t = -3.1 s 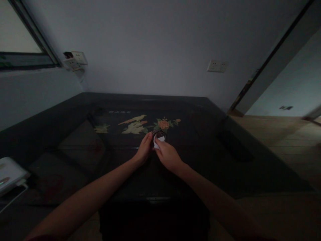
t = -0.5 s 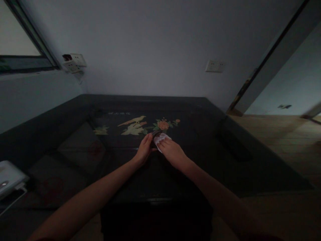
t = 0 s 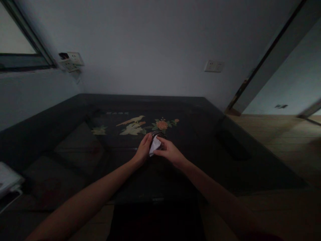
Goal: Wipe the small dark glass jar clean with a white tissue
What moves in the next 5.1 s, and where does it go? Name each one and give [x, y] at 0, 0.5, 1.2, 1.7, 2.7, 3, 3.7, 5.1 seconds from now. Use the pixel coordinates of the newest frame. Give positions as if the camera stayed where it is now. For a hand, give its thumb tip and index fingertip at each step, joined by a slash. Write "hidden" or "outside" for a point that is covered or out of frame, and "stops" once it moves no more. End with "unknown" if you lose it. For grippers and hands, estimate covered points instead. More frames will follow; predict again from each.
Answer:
right hand: [153, 153]/[149, 140] [160, 150]/[152, 146] [154, 151]/[150, 138] [158, 149]/[152, 145] [156, 148]/[149, 142] [159, 148]/[151, 144] stops

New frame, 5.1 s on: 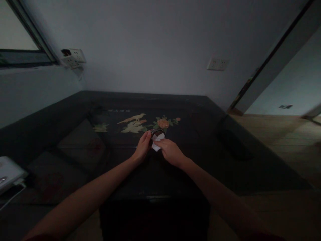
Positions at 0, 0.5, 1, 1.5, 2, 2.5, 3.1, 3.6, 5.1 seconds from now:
right hand: [162, 148]/[152, 143] [159, 147]/[149, 139] [160, 146]/[156, 146] [160, 142]/[154, 137] [161, 147]/[156, 146] [161, 140]/[153, 137] [161, 145]/[153, 145] [161, 146]/[154, 146] [160, 143]/[153, 141]

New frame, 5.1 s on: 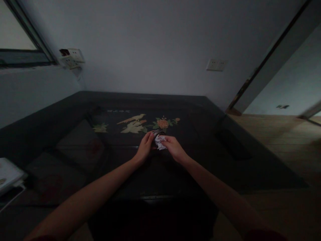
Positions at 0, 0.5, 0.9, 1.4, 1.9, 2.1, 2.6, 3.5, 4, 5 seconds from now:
right hand: [160, 143]/[153, 141] [162, 149]/[155, 146] [159, 149]/[152, 141] [160, 150]/[153, 145] [156, 149]/[152, 142] [156, 147]/[152, 139] [162, 147]/[155, 145] [161, 144]/[157, 138] [160, 146]/[155, 140] [163, 147]/[158, 145]

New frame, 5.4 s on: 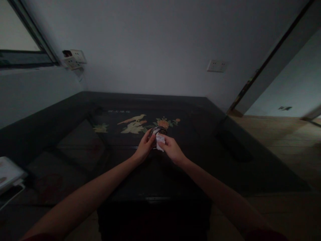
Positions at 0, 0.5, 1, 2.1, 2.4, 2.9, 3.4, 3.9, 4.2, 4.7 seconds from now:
right hand: [157, 142]/[152, 135] [162, 147]/[156, 144] [159, 143]/[154, 140] [162, 147]/[154, 142] [159, 140]/[154, 135] [163, 148]/[155, 142] [162, 146]/[156, 142] [160, 140]/[154, 135] [162, 147]/[154, 141] [163, 146]/[157, 142]

